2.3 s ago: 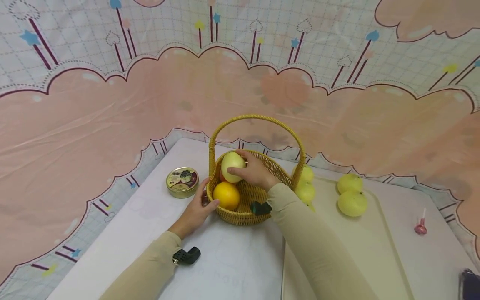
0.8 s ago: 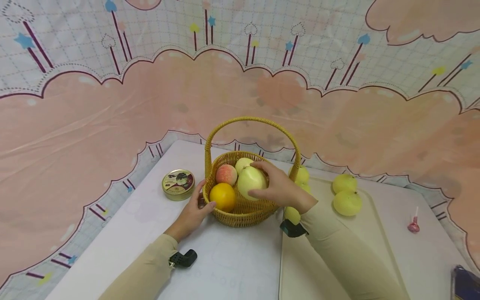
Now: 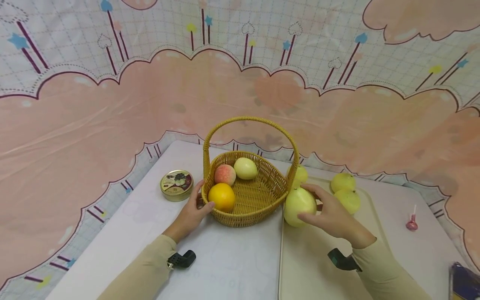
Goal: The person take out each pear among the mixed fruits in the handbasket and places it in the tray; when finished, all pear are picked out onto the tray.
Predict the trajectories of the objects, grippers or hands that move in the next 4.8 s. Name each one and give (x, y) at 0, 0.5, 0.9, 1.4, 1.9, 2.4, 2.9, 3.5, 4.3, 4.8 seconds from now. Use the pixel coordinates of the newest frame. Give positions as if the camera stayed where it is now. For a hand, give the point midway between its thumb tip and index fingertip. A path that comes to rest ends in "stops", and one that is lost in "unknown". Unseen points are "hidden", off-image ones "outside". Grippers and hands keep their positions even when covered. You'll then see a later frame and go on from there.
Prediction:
pale yellow-green pear: (300, 207) (322, 215) (334, 219) (345, 223) (349, 223) stops
right hand: (294, 200) (316, 209) (328, 212) (339, 216) (344, 217) (346, 217) stops

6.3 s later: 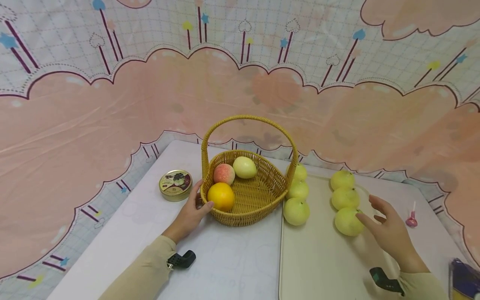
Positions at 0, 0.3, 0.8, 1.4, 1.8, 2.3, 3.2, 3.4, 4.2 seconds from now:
right hand: (358, 204) (350, 198) (313, 189) (274, 176) (257, 170) (246, 165) (242, 166) stops

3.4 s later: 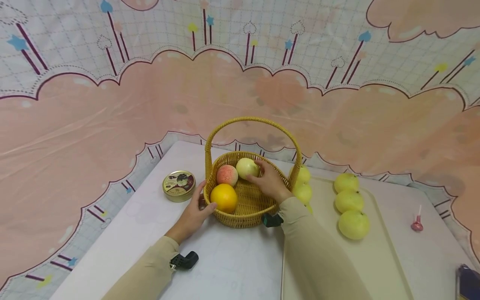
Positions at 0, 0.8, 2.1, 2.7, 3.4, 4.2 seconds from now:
pale yellow-green pear: (247, 168) (248, 169) (249, 174) (248, 178) (247, 184) (246, 185)
right hand: (245, 168) (245, 170) (244, 173) (243, 177) (239, 181) (238, 183)

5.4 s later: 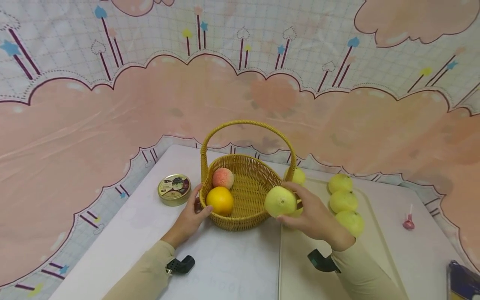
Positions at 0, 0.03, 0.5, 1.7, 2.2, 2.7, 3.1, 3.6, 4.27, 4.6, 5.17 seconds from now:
pale yellow-green pear: (281, 203) (284, 203) (312, 213) (328, 216) (325, 218) (323, 217) (323, 218) stops
right hand: (274, 201) (277, 202) (305, 211) (322, 212) (320, 212) stops

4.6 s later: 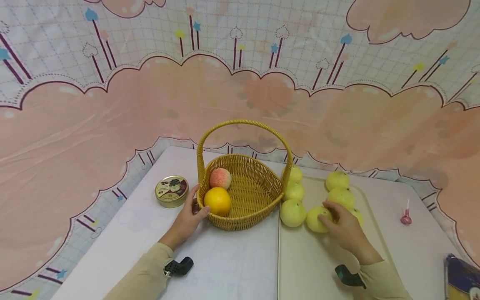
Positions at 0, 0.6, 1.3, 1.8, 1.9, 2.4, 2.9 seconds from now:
right hand: (316, 209) (314, 210) (315, 209) (316, 209) (317, 208) (331, 206) (338, 205)

